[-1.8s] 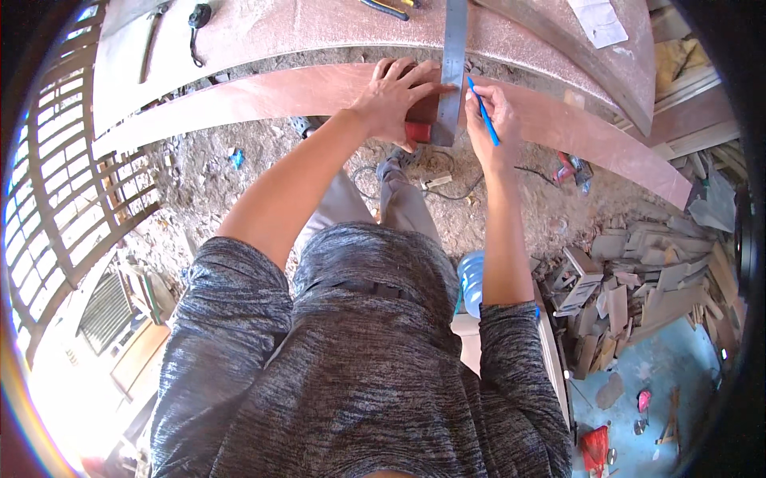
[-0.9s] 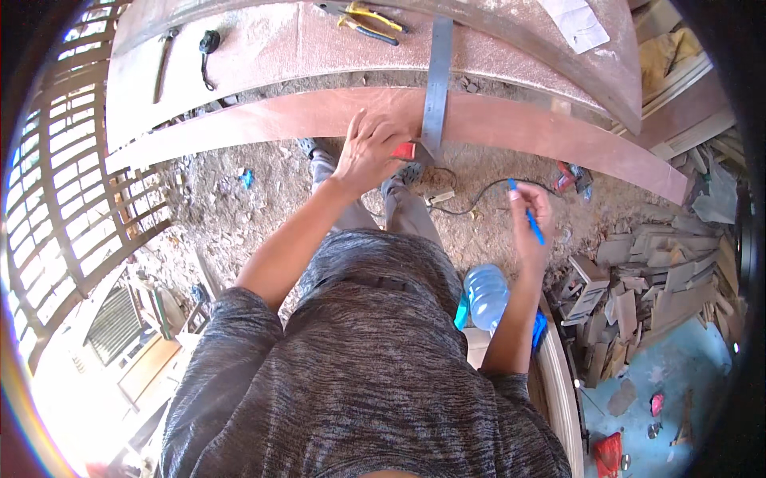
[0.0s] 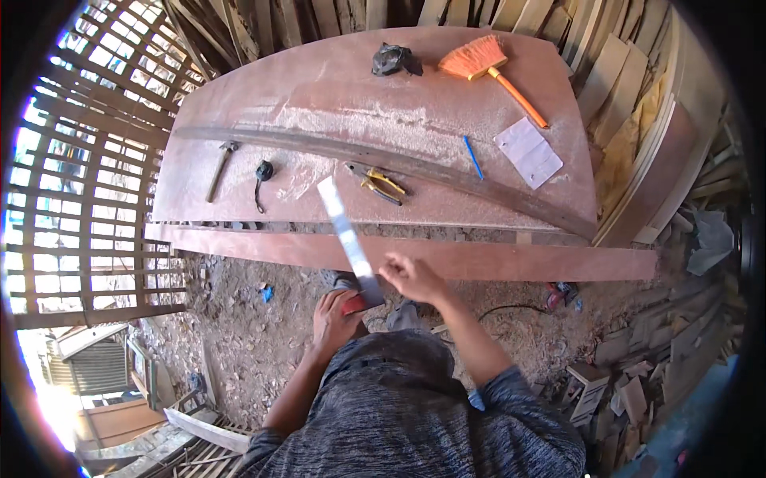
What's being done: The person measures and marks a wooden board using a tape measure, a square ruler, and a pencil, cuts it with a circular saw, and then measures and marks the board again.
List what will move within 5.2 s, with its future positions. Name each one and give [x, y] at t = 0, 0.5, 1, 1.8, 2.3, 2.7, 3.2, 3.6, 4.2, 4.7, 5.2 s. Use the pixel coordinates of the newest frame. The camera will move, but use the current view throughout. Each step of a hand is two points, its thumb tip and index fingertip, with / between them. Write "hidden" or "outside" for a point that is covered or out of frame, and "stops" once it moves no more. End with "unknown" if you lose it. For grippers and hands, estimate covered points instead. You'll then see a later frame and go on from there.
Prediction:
long reddish wooden board: [395, 255] [410, 257] [412, 265] [488, 272] [503, 285] [525, 265] [537, 267] [539, 268] [561, 262] [538, 171] [533, 229]
steel square ruler with red handle: [357, 257] [513, 137] [500, 134] stops
left hand: [360, 314]/[355, 294] [397, 279]/[397, 231] [370, 280]/[378, 243] [420, 299]/[425, 259] [463, 299]/[470, 261] [521, 282]/[532, 244] [537, 285]/[543, 244] [537, 285]/[543, 249] [521, 276]/[533, 243] [478, 272]/[495, 220] [506, 282]/[510, 232]
right hand: [386, 267]/[386, 258] [525, 151]/[525, 146] [535, 149]/[540, 135] [585, 301]/[584, 297] [605, 300]/[610, 297] [634, 279]/[636, 276] [641, 280]/[642, 278] [642, 294]/[638, 292] [559, 375]/[557, 379] [541, 284]/[544, 283] [545, 291]/[544, 286]

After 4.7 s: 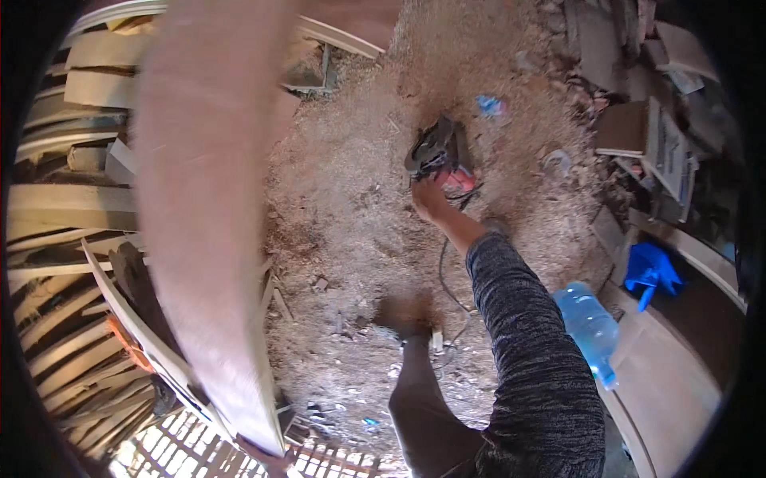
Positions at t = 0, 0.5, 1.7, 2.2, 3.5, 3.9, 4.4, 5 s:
long reddish wooden board: [209, 251] [280, 285] [274, 422] stops
red circular saw: [443, 161] [439, 171] outside outside outside stops
left hand: [293, 449]/[237, 438] [296, 453]/[244, 433] [299, 437]/[252, 412] stops
right hand: [416, 200]/[419, 186] [425, 209]/[420, 197] outside outside outside outside stops

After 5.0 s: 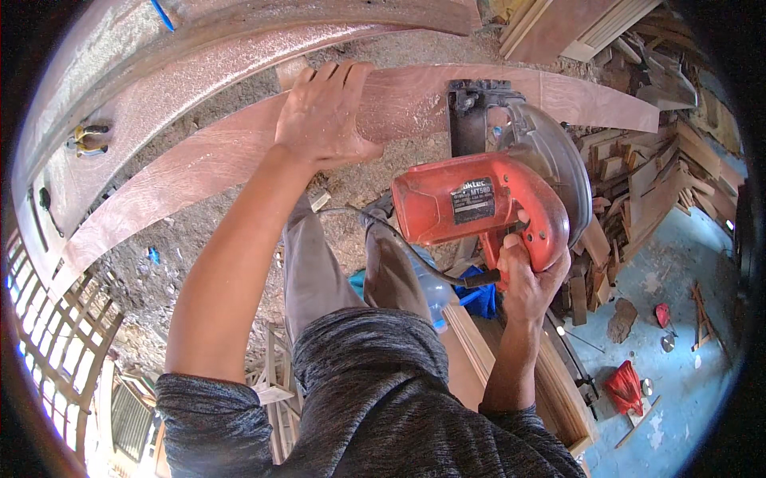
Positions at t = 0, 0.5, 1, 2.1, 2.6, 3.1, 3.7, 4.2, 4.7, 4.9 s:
long reddish wooden board: [373, 104] [373, 105] [376, 104] [374, 106] [375, 109] [374, 112] [372, 115] [367, 117] [254, 148] [251, 147]
red circular saw: [496, 191] [496, 190] [496, 187] [497, 172] [498, 163] [499, 147] [498, 135] [498, 121] [501, 101] [521, 149]
left hand: [375, 139]/[367, 67] [372, 141]/[367, 69] [377, 140]/[368, 70] [378, 144]/[365, 75] [374, 145]/[367, 75] [355, 96]/[362, 77] [366, 120]/[364, 78] [374, 147]/[368, 78] [373, 150]/[368, 77] [363, 141]/[361, 73]
right hand: [516, 241]/[525, 212] [512, 238]/[524, 211] [511, 234]/[524, 208] [515, 221]/[526, 200] [514, 211]/[527, 192] [517, 196]/[529, 174] [523, 184]/[532, 159] [525, 168]/[535, 145] [527, 144]/[537, 125] [547, 205]/[561, 188]

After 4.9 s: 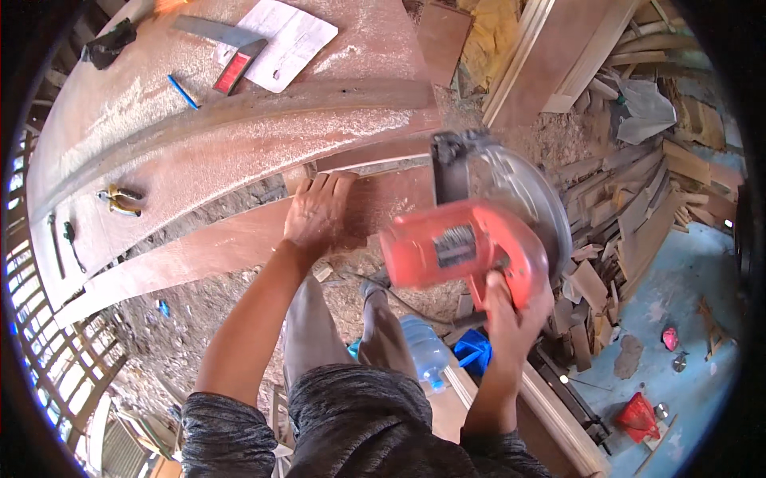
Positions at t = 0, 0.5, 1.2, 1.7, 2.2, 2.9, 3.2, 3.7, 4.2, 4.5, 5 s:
long reddish wooden board: [266, 233] [275, 225] [264, 179] [285, 217] [249, 236] [176, 260] [240, 215] stops
blue pencil: [183, 92] [183, 92] [183, 92] [183, 92] [183, 92] [183, 92] [183, 92] [199, 67] [204, 76] [219, 163] [214, 258]
red circular saw: [476, 233] [497, 302] [456, 249] [446, 247] stops
black tape measure with yellow tape: [68, 231] [68, 231] [68, 231] [68, 231] [68, 231] [68, 231] [68, 231] [68, 231] [73, 231] [76, 229] [173, 272]
left hand: [355, 230]/[352, 175] [349, 236]/[348, 175] [274, 249]/[257, 172] [304, 237]/[299, 176] [356, 233]/[346, 166] [242, 350]/[225, 346] [237, 352]/[244, 350] [142, 306]/[153, 304] [85, 225]/[70, 228] [88, 215]/[78, 216] [178, 301]/[202, 253]
right hand: [495, 277]/[509, 261] [524, 308]/[514, 297] [429, 244]/[432, 243] [418, 242]/[422, 232] [453, 202]/[463, 183] [395, 231]/[410, 201] [333, 199]/[332, 169] [200, 84]/[210, 65] [218, 82]/[219, 68] [236, 184]/[246, 169] [195, 267]/[209, 253]

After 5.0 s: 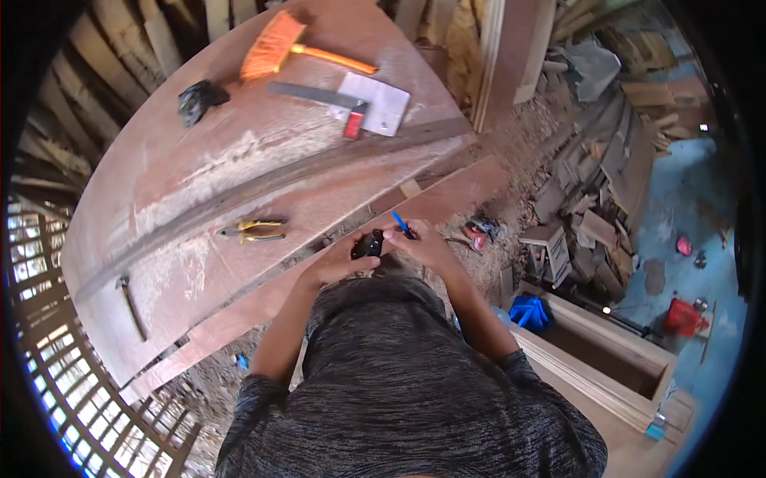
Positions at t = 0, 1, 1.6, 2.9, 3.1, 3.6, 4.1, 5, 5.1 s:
blue pencil: [402, 225] [505, 176] [500, 178] [520, 169] [519, 163] [513, 153] [384, 192] [276, 294] [277, 295]
black tape measure with yellow tape: [369, 245] [371, 246] [363, 253] [251, 316] [249, 320] [250, 332] [255, 318] stops
left hand: [376, 263]/[375, 235] [363, 249]/[356, 250] [359, 257]/[351, 258] [264, 313]/[256, 317] [259, 312]/[252, 316] [256, 320]/[246, 326] [264, 311]/[255, 317] stops
right hand: [388, 235]/[388, 229] [496, 177]/[500, 180] [494, 179]/[493, 179] [510, 163]/[510, 170] [511, 163]/[514, 170] [508, 158]/[508, 157] [380, 200]/[372, 183] [267, 304]/[266, 302] [268, 304]/[268, 302]

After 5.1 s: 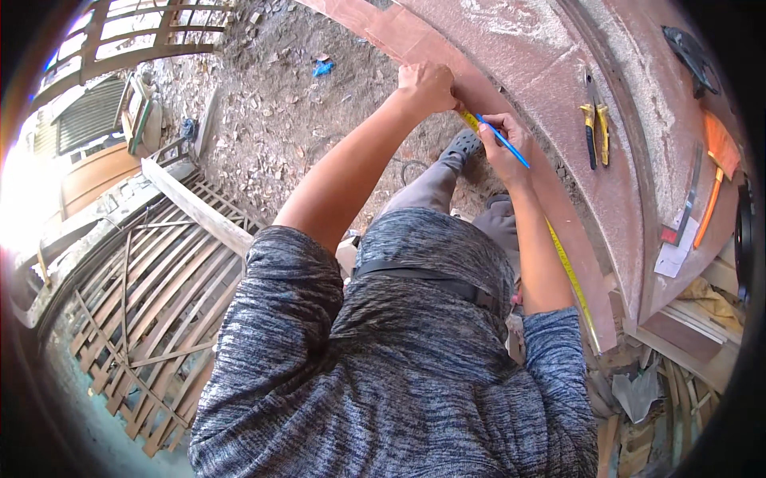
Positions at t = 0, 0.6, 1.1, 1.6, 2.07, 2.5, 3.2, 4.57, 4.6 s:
blue pencil: [504, 141] [565, 165] [553, 157] [517, 144] [503, 140] [501, 138] stops
right hand: [483, 124]/[483, 122] [546, 159]/[571, 135] [541, 155]/[527, 124] [495, 121]/[495, 110] [479, 120]/[486, 122] stops

